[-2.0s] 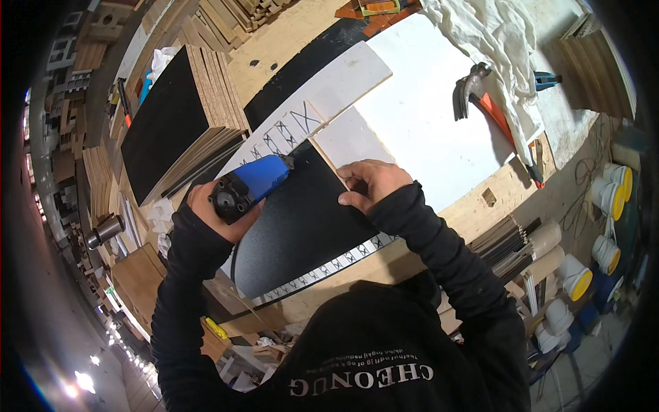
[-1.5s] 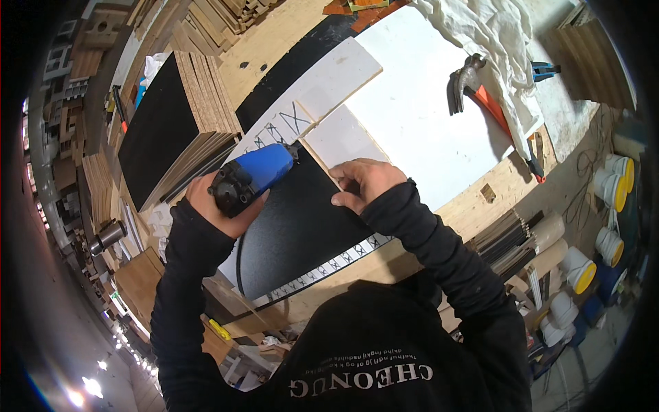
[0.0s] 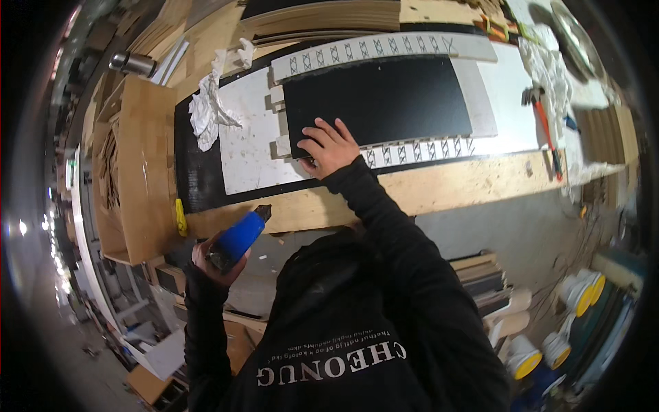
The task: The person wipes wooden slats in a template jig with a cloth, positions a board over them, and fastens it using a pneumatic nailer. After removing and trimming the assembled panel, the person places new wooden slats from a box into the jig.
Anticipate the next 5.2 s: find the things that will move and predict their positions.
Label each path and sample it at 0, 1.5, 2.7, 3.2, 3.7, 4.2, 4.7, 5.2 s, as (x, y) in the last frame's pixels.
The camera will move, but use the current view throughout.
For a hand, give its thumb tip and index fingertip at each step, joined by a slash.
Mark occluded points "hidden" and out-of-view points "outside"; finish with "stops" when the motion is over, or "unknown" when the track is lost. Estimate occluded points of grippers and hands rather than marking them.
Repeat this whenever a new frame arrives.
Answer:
blue pneumatic nailer: (237, 239) (263, 150) (308, 135) (328, 127) (352, 124) (376, 121) (402, 119) (423, 113)
black board with wooden slats: (379, 103) (372, 105) (381, 98) (390, 96) (395, 96) (404, 96) (409, 95) (412, 91)
left hand: (246, 258)/(227, 239) (265, 168)/(263, 150) (304, 154)/(301, 135) (322, 149)/(319, 125) (344, 144)/(340, 124) (363, 142)/(365, 121) (387, 138)/(385, 117) (407, 131)/(395, 115)
right hand: (309, 157)/(307, 145) (462, 116)/(469, 109) (461, 117)/(465, 111) (461, 117)/(464, 113) stops

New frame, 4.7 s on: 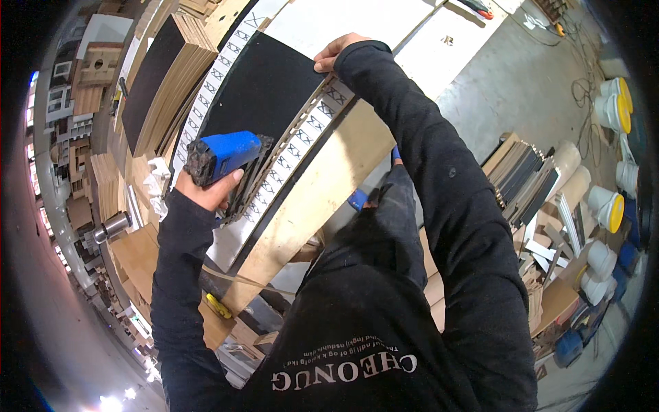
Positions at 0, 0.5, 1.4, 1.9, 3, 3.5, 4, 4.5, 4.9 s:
blue pneumatic nailer: (224, 156) (235, 132) (262, 101) (283, 76) (188, 249) (193, 270) stops
black board with wooden slats: (266, 95) (265, 88) (268, 81) (270, 71) (252, 126) (247, 128) (244, 136) (275, 193) (225, 148)
left hand: (239, 174)/(232, 153) (246, 153)/(237, 144) (264, 127)/(249, 118) (279, 106)/(259, 104) (206, 247)/(192, 244) (254, 207)/(230, 212) (265, 214)/(243, 218) (269, 274)/(261, 269) (210, 206)/(200, 198)
right hand: (317, 66)/(321, 62) (316, 67)/(322, 62) (315, 69)/(319, 64) (317, 68)/(318, 63) (394, 173)/(393, 162) (331, 67)/(337, 54) (333, 74)/(340, 61) (412, 121)/(408, 96) (288, 63)/(291, 43)

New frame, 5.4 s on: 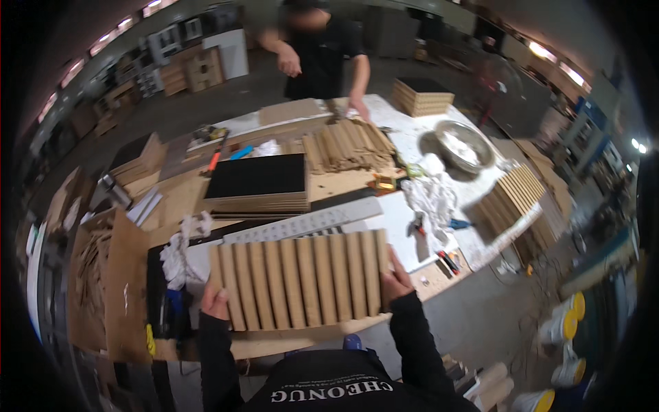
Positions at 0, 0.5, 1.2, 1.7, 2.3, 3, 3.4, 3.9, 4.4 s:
black board with wooden slats: (301, 281) (361, 286) (424, 306) (472, 304) (472, 285) (469, 267) (472, 268) (476, 266) (478, 270)
blue-handled cutter: (459, 224) (459, 224) (459, 224) (459, 224) (453, 204) (446, 227) (444, 238) (441, 249) (454, 241)
large white cloth: (430, 202) (430, 202) (430, 202) (430, 202) (430, 202) (440, 207) (441, 214) (443, 217) (451, 216)
left hand: (223, 292)/(218, 272) (282, 290)/(264, 259) (364, 279)/(364, 276) (432, 257)/(432, 245) (444, 218)/(442, 209) (437, 238)/(433, 226) (434, 251)/(434, 237) (434, 261)/(428, 250) (443, 258)/(444, 243)
right hand: (384, 275)/(388, 250) (437, 289)/(439, 265) (473, 326)/(466, 321) (509, 336)/(503, 331) (508, 306)/(500, 304) (496, 284)/(489, 284) stops

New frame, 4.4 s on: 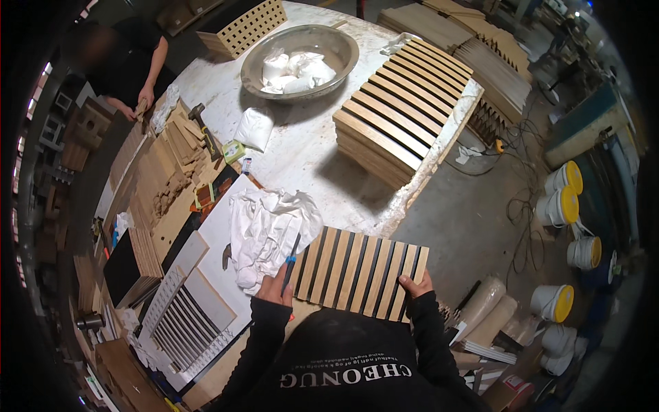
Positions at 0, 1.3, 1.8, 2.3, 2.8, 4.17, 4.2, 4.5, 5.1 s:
black board with wooden slats: (360, 274) (371, 258) (351, 247) (340, 258) (275, 224) (283, 244) stops
blue-handled cutter: (290, 264) (248, 233) (247, 243) (250, 248) hidden hidden hidden hidden hidden
large white cloth: (270, 229) (216, 231) stops
orange-handled claw hammer: (229, 257) hidden hidden hidden hidden (180, 296) (178, 297) (206, 244) (213, 237)
left hand: (289, 286)/(283, 265) (252, 261)/(243, 238) (250, 266)/(239, 242) (256, 272)/(243, 259) (245, 238)/(258, 228) (212, 324)/(203, 316) (210, 318)/(202, 311) (222, 269)/(224, 259) (223, 259)/(226, 254)
right hand: (403, 276)/(411, 262) (442, 281)/(437, 268) (422, 271)/(417, 259) (403, 273)/(404, 262) (388, 270)/(351, 236) (293, 204)/(295, 180) (293, 205)/(295, 181) (289, 196)/(294, 179) (290, 194)/(294, 175)

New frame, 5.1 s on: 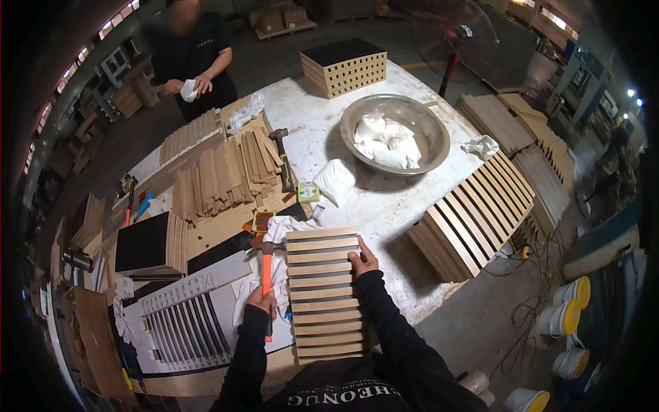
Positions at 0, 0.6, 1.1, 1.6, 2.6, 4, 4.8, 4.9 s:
black board with wooden slats: (326, 295) (328, 295) (337, 297) (331, 297) (338, 300) (542, 232) (499, 214) (499, 215)
orange-handled claw hammer: (267, 268) (266, 258) (249, 276) (246, 270) (255, 279) hidden hidden hidden
left hand: (265, 288)/(267, 284) (270, 277)/(270, 273) (259, 296)/(260, 299) (255, 297)/(257, 292) (263, 286)/(263, 280) (446, 205)/(446, 184) (419, 175)/(413, 176) (426, 179)/(420, 178)
right hand: (351, 255)/(358, 238) (349, 254)/(361, 231) (380, 255)/(356, 249) (349, 265)/(355, 248) (337, 272)/(343, 256) (519, 238)/(505, 223) (499, 250)/(506, 236) (491, 247)/(502, 237)

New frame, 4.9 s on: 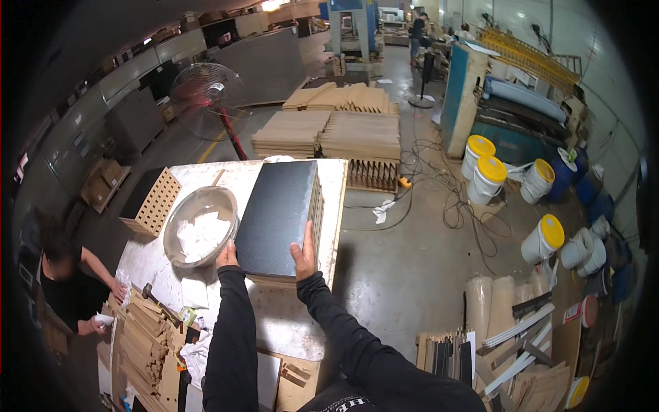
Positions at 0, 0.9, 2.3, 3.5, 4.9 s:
black board with wooden slats: (276, 218) (263, 232) stops
left hand: (230, 242)/(232, 242) outside unknown
right hand: (293, 243)/(309, 223) (281, 386)/(274, 377) outside unknown

